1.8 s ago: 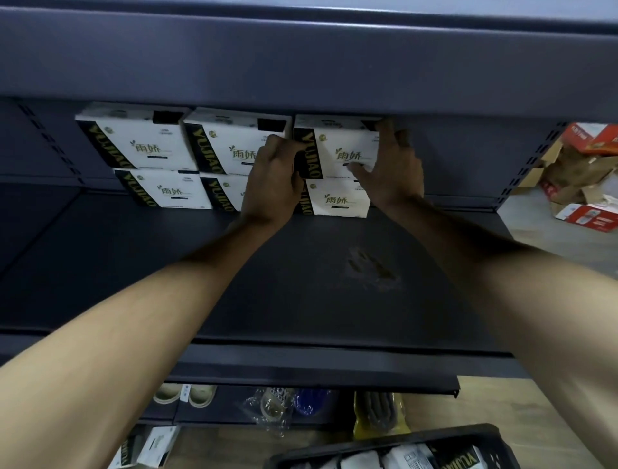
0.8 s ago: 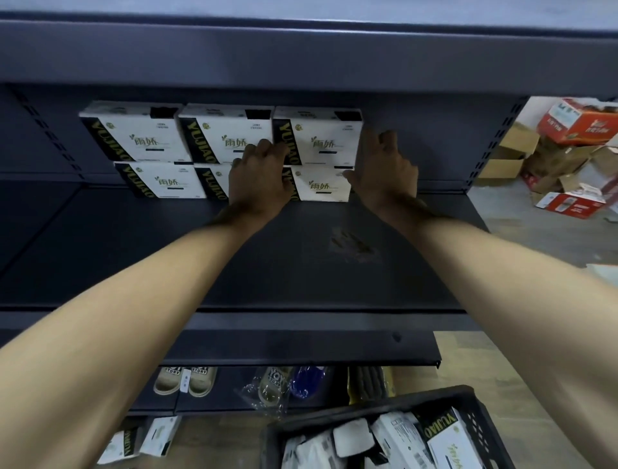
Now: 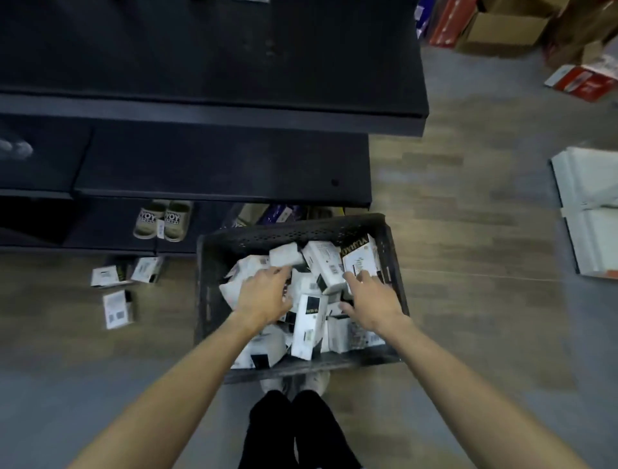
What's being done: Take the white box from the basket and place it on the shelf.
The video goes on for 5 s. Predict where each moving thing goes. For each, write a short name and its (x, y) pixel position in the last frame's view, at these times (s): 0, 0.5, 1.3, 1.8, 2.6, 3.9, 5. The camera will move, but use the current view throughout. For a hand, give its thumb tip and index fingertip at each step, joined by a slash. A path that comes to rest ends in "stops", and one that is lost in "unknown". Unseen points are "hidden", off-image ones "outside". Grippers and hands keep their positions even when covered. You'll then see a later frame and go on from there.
white box with black and gold stripe: (309, 324) (311, 317) (312, 296) (306, 193) outside outside outside
left hand: (291, 297)/(287, 275) (315, 340)/(296, 329) (292, 307)/(297, 281) (282, 208)/(289, 162) outside outside (299, 9)/outside
right hand: (339, 302)/(347, 277) (343, 336)/(348, 313) (353, 308)/(336, 269) (328, 210)/(327, 176) outside outside outside

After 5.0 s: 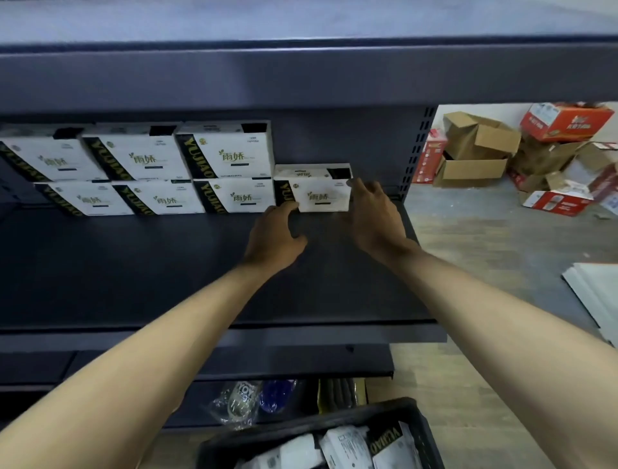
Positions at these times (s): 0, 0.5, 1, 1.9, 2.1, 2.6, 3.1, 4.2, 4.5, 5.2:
white box with black and gold stripe: (396, 448) (396, 448) (396, 448) (394, 466) (388, 464) (385, 466) (378, 451) (308, 212) (317, 177) (316, 148)
left hand: (305, 235)/(296, 201) (318, 288)/(318, 248) outside outside outside (357, 459)/(389, 424) (361, 466)/(369, 425) (268, 225)/(268, 187) (289, 186)/(285, 152) (276, 160)/(287, 122)
right hand: (334, 213)/(348, 182) (357, 271)/(368, 232) outside/(384, 461) outside outside outside outside/(407, 447) (321, 217)/(336, 185) (331, 180)/(341, 152) (326, 161)/(338, 125)

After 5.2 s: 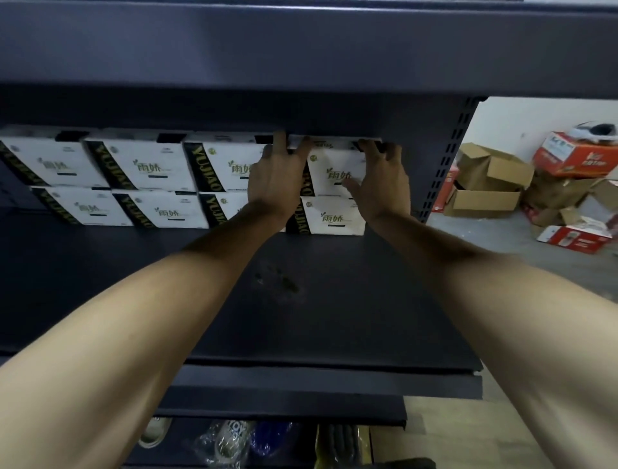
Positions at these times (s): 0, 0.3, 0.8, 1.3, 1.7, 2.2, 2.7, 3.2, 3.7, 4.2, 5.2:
left hand: (290, 176)/(305, 136) (289, 168)/(299, 133) (273, 281)/(272, 221) outside outside outside outside outside outside outside outside
right hand: (345, 179)/(361, 142) (342, 178)/(359, 139) (367, 269)/(363, 215) outside outside outside outside outside outside outside outside/(89, 467)

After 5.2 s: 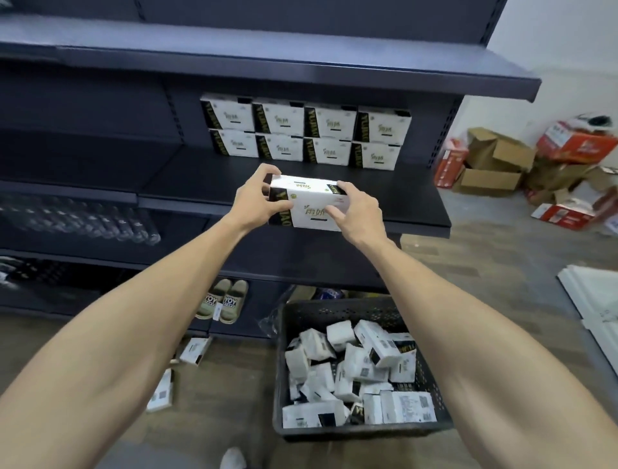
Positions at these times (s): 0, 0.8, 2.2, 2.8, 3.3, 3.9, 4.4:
white box with black and gold stripe: (308, 202) (200, 174) (232, 149) stops
left hand: (293, 204)/(282, 179) (178, 173)/(177, 150) (216, 148)/(215, 134) (212, 154)/(209, 135) (220, 157)/(219, 137) (272, 229)/(275, 211) (298, 332)/(302, 316)
right hand: (327, 206)/(338, 183) (204, 176)/(223, 161) (237, 152)/(246, 136) (236, 153)/(250, 134) (245, 167)/(261, 152) (293, 240)/(314, 228) (329, 335)/(353, 327)

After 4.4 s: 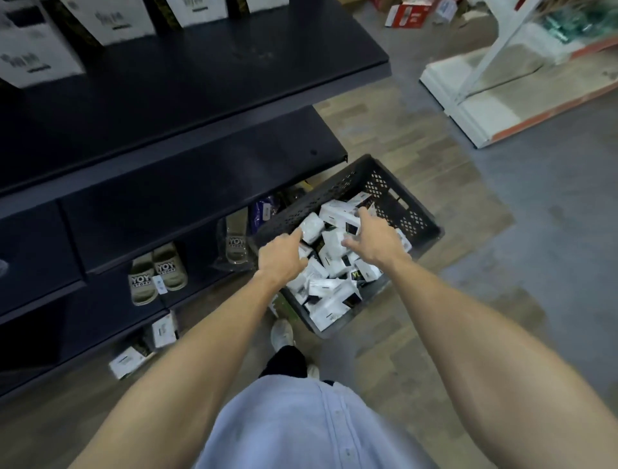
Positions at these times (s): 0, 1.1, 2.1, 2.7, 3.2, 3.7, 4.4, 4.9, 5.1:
white box with black and gold stripe: (334, 307) (337, 302) (331, 293) (338, 256) (283, 168) (126, 120) (131, 62) (110, 29) (106, 26)
left hand: (306, 257)/(298, 240) (325, 297)/(316, 280) (329, 304)/(319, 285) (328, 272)/(316, 249) (270, 182)/(254, 155) (85, 139)/(54, 98) (86, 59)/(80, 32) (88, 56)/(63, 13) (98, 59)/(75, 15)
right hand: (341, 241)/(357, 220) (350, 288)/(343, 283) (355, 284)/(337, 272) (362, 241)/(352, 235) (305, 165)/(301, 139) (143, 115)/(141, 74) (140, 52)/(142, 22) (129, 31)/outside (122, 28)/outside

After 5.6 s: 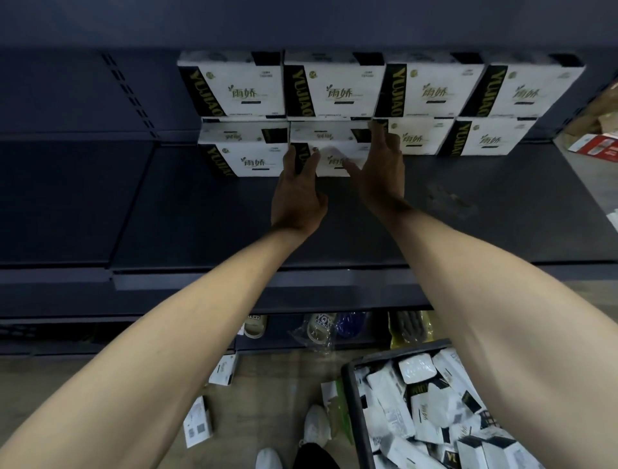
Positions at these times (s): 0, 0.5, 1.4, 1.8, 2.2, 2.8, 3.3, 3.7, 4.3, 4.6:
white box with black and gold stripe: (458, 378) (458, 378) (458, 378) (458, 378) (458, 378) (458, 378) (459, 369) (456, 384) (460, 374) (482, 377)
left hand: (318, 191)/(317, 150) (285, 238)/(286, 189) outside/(577, 440) outside (482, 459)/(474, 420) (466, 431)/(452, 399) (446, 428)/(433, 397) (442, 412)/(441, 367) (460, 413)/(451, 373) (489, 426)/(477, 383)
right hand: (342, 158)/(369, 123) (334, 221)/(356, 175) outside outside outside/(580, 452) (502, 432)/(497, 398) (491, 412)/(481, 382) (503, 424)/(493, 387) (521, 415)/(506, 367) (552, 425)/(549, 384)

